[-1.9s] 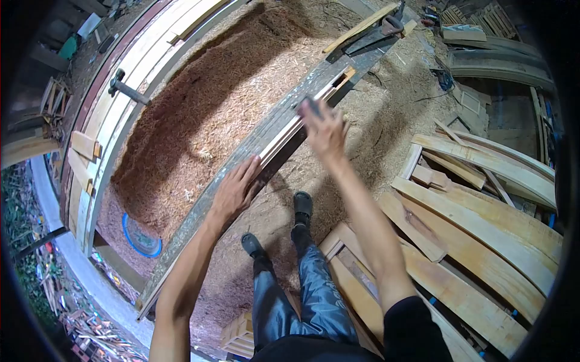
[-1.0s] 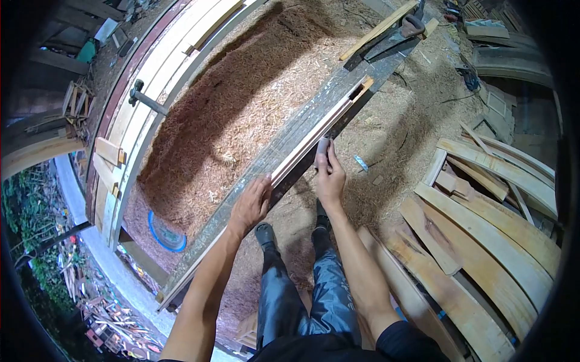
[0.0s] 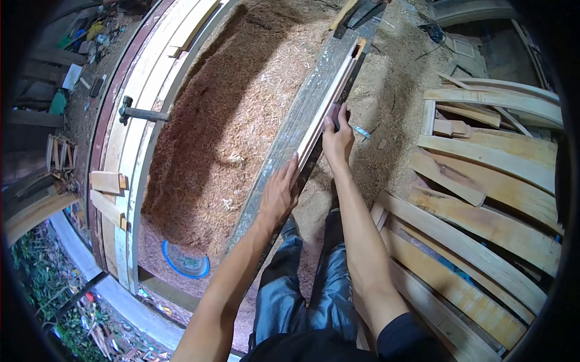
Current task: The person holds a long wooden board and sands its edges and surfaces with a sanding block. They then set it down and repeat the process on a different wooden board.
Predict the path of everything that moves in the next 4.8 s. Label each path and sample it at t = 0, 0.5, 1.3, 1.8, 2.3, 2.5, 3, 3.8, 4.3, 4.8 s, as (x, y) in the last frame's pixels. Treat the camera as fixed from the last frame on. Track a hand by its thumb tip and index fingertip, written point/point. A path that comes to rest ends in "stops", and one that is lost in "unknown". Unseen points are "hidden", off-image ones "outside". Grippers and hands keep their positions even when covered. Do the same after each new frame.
dark sanding block: (337, 115) (350, 86) (346, 104) (341, 106) (353, 82) (351, 85) (338, 112) (299, 186) (295, 193) (293, 195)
long grooved wooden board: (297, 164) (299, 160) (303, 152) (300, 156) (301, 155) (303, 154) (301, 157) (278, 199) stops
left hand: (295, 184)/(294, 155) (300, 186)/(294, 159) (301, 190)/(293, 157) (302, 190)/(293, 157) (294, 184)/(293, 159) (295, 184)/(293, 159) (294, 186)/(291, 160) (275, 220)/(268, 196) stops
right hand: (329, 115)/(344, 105) (342, 91)/(356, 78) (341, 99)/(353, 90) (333, 107)/(348, 95) (346, 81)/(361, 70) (342, 85)/(359, 75) (330, 114)/(347, 98) (287, 192)/(310, 170) (285, 199)/(305, 178) (284, 198)/(306, 177)

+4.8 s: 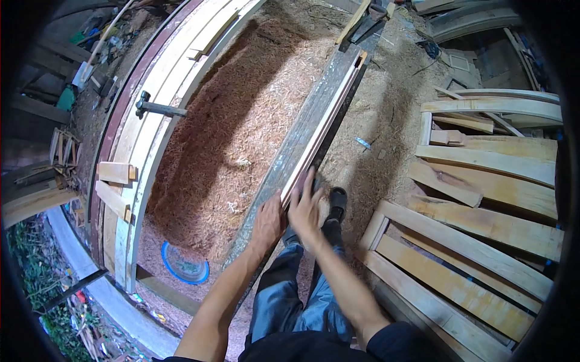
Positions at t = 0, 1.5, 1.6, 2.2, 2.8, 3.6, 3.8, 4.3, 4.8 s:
dark sanding block: (304, 184) (312, 170) (320, 156) (337, 122) (349, 98) (348, 106) (323, 124) (327, 114) (333, 105)
long grooved wooden board: (286, 193) (294, 183) (294, 180) (310, 151) (313, 147) (298, 173) (293, 181) (301, 169) (307, 156)
left hand: (282, 212)/(277, 190) (281, 214)/(279, 189) (281, 213)/(279, 189) (313, 165)/(305, 143) (311, 159)/(305, 139) (298, 188)/(291, 170) (293, 202)/(285, 185) stops
right hand: (295, 186)/(315, 168) (304, 177)/(319, 156) (313, 158)/(333, 140) (331, 122)/(349, 109) (344, 97)/(359, 85) (342, 114)/(359, 91) (322, 134)/(328, 110) (322, 120)/(319, 108) (331, 107)/(327, 100)

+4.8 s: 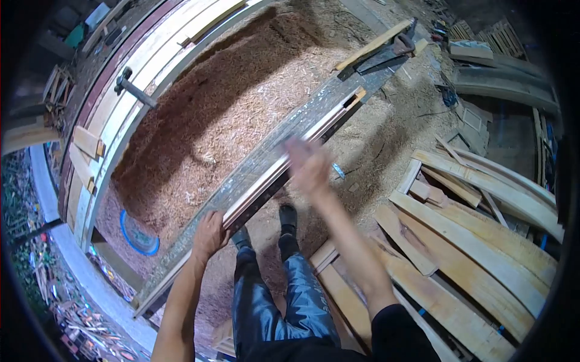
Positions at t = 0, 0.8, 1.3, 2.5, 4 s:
dark sanding block: (295, 149) (263, 181) (225, 215) (171, 279) (142, 293)
long grooved wooden board: (257, 188) (204, 241) (178, 270) (160, 289) (159, 286)
left hand: (228, 230)/(224, 212) (205, 252)/(203, 244) (155, 299)/(152, 295) (146, 315)/(139, 311) (148, 304)/(147, 309)
right hand: (292, 151)/(292, 141) (258, 187)/(263, 172) (224, 221)/(224, 210) (177, 282)/(163, 277) (150, 295)/(140, 296)

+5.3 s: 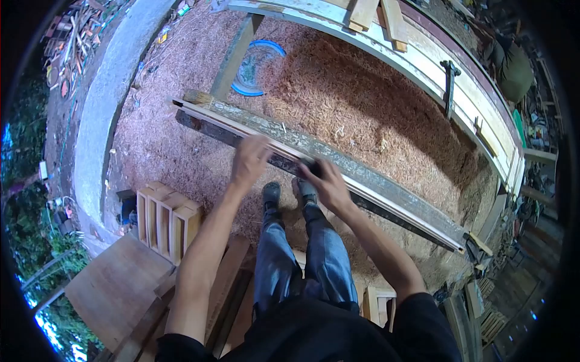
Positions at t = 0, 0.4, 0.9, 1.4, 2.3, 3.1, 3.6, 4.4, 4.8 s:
dark sanding block: (313, 168) (315, 161) (283, 148) (287, 153) (303, 165) (222, 133) (194, 121) (187, 118) (202, 123)
long grooved wooden board: (328, 175) (309, 163) (281, 149) (266, 144) (320, 170) (281, 148) (265, 140) (268, 143) (274, 148)
left hand: (271, 149)/(269, 141) (260, 158)/(265, 143) (205, 128)/(207, 116) (203, 126)/(205, 117) (231, 108)/(235, 103) (184, 114)/(206, 107) (181, 111)/(201, 104) stops
right hand: (318, 181)/(302, 164) (319, 176)/(303, 159) (290, 163)/(269, 145) (284, 160)/(280, 143) (292, 162)/(321, 165) (219, 126)/(238, 139) (189, 113)/(204, 125) (186, 111)/(200, 121) (198, 115)/(213, 129)

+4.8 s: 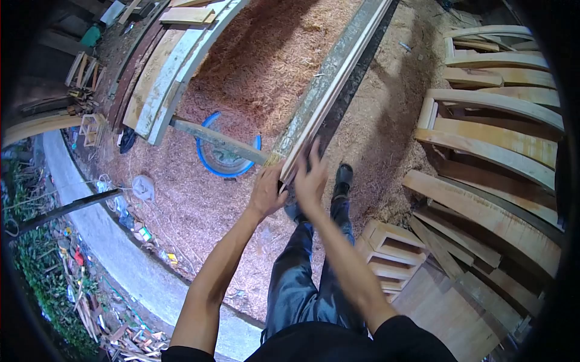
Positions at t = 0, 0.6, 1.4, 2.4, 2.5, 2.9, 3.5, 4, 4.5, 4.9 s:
dark sanding block: (309, 153) (300, 169) (353, 84) (349, 85) (350, 81) (353, 77) (359, 68) (358, 57) (372, 48) (380, 34)
long grooved wooden board: (350, 63) (345, 70) (350, 61) (355, 56) (354, 55) (356, 51) (359, 47) (362, 42) (364, 39) (369, 31)
left hand: (285, 188)/(283, 159) (284, 188)/(284, 158) (287, 188)/(285, 159) (335, 100)/(335, 78) (333, 101)/(333, 78) (330, 110)/(334, 73) (331, 107)/(334, 75) (329, 109)/(333, 76) (334, 105)/(335, 72) (356, 66)/(357, 37)
right hand: (299, 156)/(318, 139) (293, 172)/(309, 153) (344, 85)/(357, 78) (344, 83)/(355, 73) (344, 82)/(356, 71) (345, 75)/(358, 68) (348, 68)/(365, 60) (353, 54)/(365, 48) (365, 44)/(374, 43) (379, 29)/(383, 31)

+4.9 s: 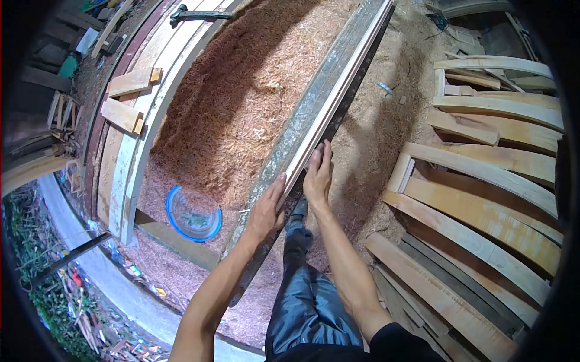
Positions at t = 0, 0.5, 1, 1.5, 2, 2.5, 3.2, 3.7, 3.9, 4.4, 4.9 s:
dark sanding block: (320, 155) (318, 123) (340, 117) (340, 111) (346, 102) (347, 99) (384, 27) (393, 8) (395, 1) (383, 0) (332, 95)
long grooved wooden board: (305, 150) (308, 140) (322, 123) (327, 115) (330, 111) (331, 106) (363, 50) (371, 33) (372, 34) (360, 52) (336, 98)
left hand: (280, 209)/(282, 175) (280, 207)/(281, 175) (312, 157)/(310, 126) (313, 154)/(313, 123) (308, 157)/(311, 125) (309, 156)/(311, 125) (369, 56)/(368, 29) (375, 35)/(374, 15) (375, 35)/(375, 16) (375, 33)/(369, 21) (305, 167)/(294, 150)
right hand: (316, 153)/(328, 142) (310, 125)/(326, 111) (331, 115)/(347, 104) (335, 107)/(349, 97) (342, 100)/(356, 85) (341, 96)/(355, 85) (380, 23)/(388, 23) (390, 6)/(397, 5) (393, 0)/outside (379, 3)/outside (329, 104)/(320, 86)

